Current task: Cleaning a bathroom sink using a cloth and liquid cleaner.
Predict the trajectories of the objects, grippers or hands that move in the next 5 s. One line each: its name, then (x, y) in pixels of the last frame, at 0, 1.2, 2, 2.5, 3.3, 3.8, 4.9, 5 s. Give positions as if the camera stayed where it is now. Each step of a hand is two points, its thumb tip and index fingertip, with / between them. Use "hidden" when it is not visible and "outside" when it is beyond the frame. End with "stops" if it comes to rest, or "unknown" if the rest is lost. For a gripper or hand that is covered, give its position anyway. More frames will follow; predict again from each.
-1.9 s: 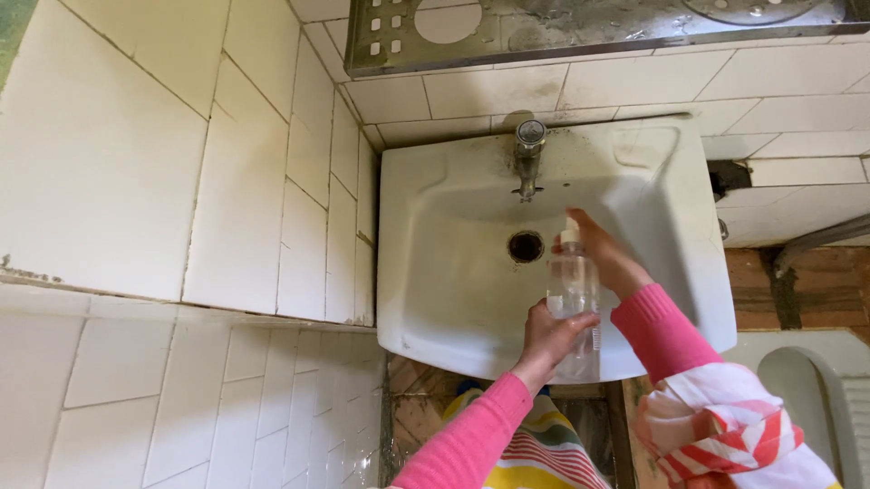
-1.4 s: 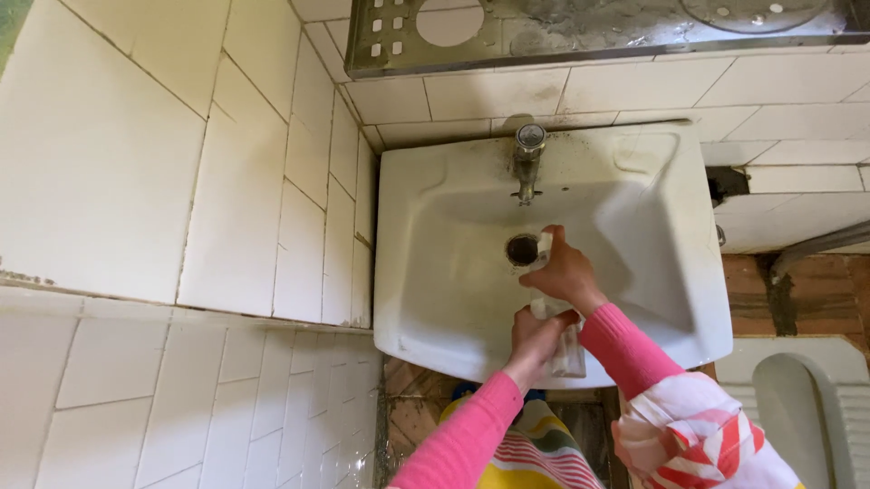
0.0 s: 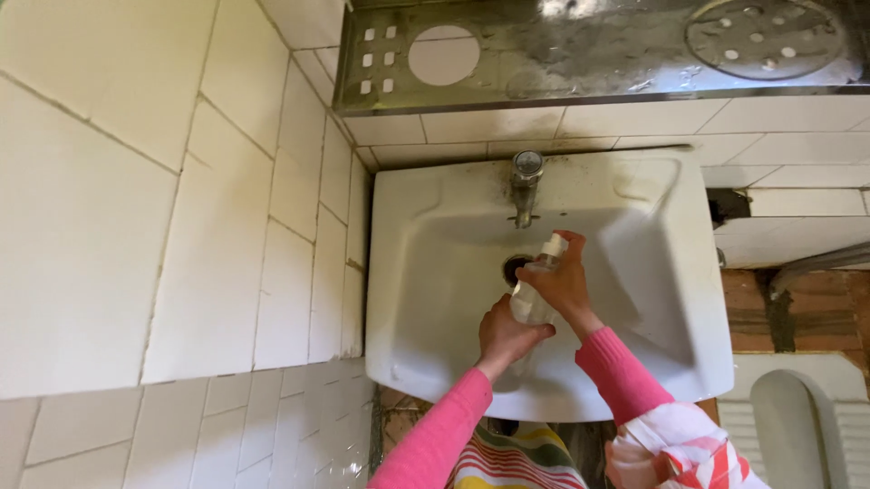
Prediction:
clear spray bottle with white nozzle: (533, 299) (507, 304) (545, 295) (592, 294) (546, 334) (460, 457) outside outside
left hand: (552, 333)/(526, 307) (527, 327)/(504, 311) (562, 327)/(535, 292) (610, 331)/(585, 303) (572, 364)/(550, 345) unknown
right hand: (523, 272)/(561, 235) (488, 271)/(521, 232) (534, 262)/(576, 229) (579, 254)/(625, 224) (516, 301)/(547, 252) (439, 427)/(459, 374) (519, 470)/(565, 444) (528, 471)/(572, 445)

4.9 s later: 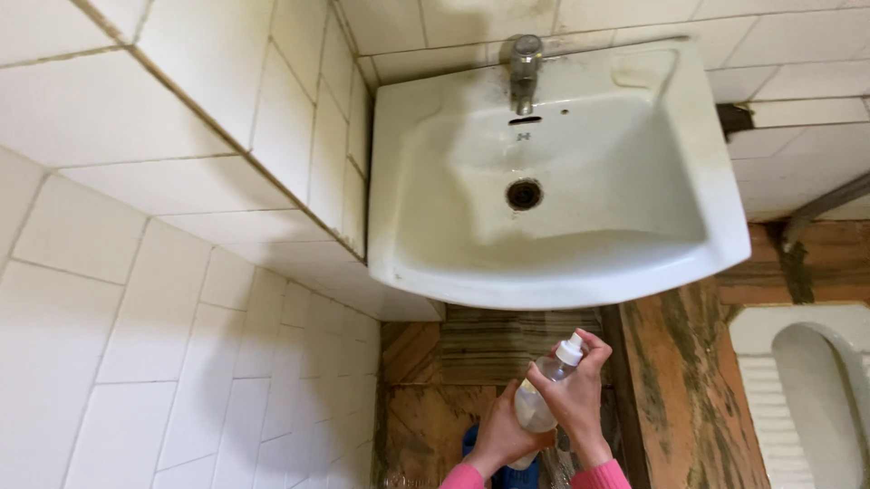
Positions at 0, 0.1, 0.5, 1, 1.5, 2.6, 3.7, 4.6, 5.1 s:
clear spray bottle with white nozzle: (540, 395) (548, 397) (580, 392) (619, 380) (685, 384) (698, 273) (519, 211) (565, 141) (553, 136)
left hand: (556, 435)/(533, 386) (562, 439)/(540, 392) (584, 435)/(562, 386) (621, 431)/(592, 376) (688, 433)/(646, 373) (744, 292)/(706, 271) (541, 213)/(533, 208) (587, 158)/(562, 147) (580, 145)/(559, 142)
right hand: (533, 363)/(580, 333) (542, 365)/(587, 337) (578, 358)/(625, 335) (623, 347)/(680, 329) (692, 338)/(758, 326) (661, 230)/(702, 178) (485, 183)/(503, 138) (540, 105)/(584, 59) (518, 107)/(552, 50)

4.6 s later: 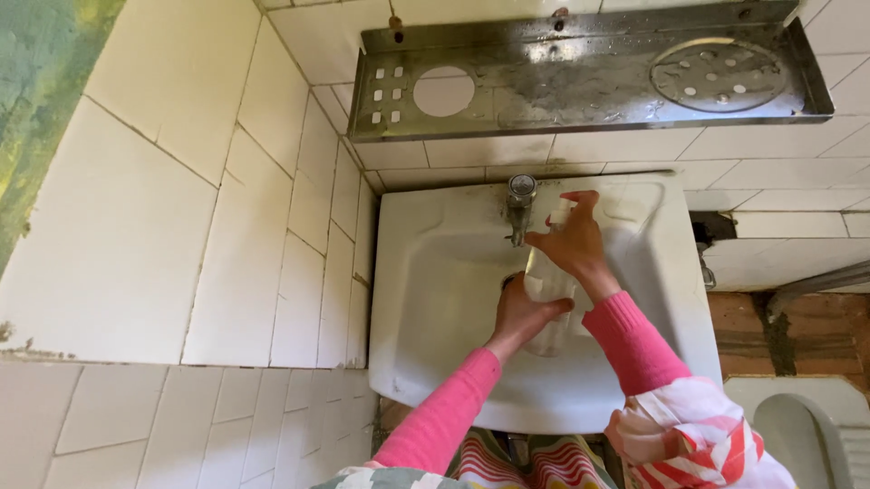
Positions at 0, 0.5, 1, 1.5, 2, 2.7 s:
clear spray bottle with white nozzle: (551, 276) (539, 268) (510, 312) (544, 346) (563, 328) (842, 255)
left hand: (570, 302)/(547, 277) (564, 287)/(544, 272) (538, 304)/(521, 294) (554, 350)/(558, 348) (584, 349)/(566, 321) (827, 312)/(800, 237)
right hand: (527, 237)/(571, 196) (506, 235)/(540, 180) (469, 289)/(479, 227) (515, 318)/(535, 281) (546, 294)/(572, 250) (839, 301)/(820, 249)

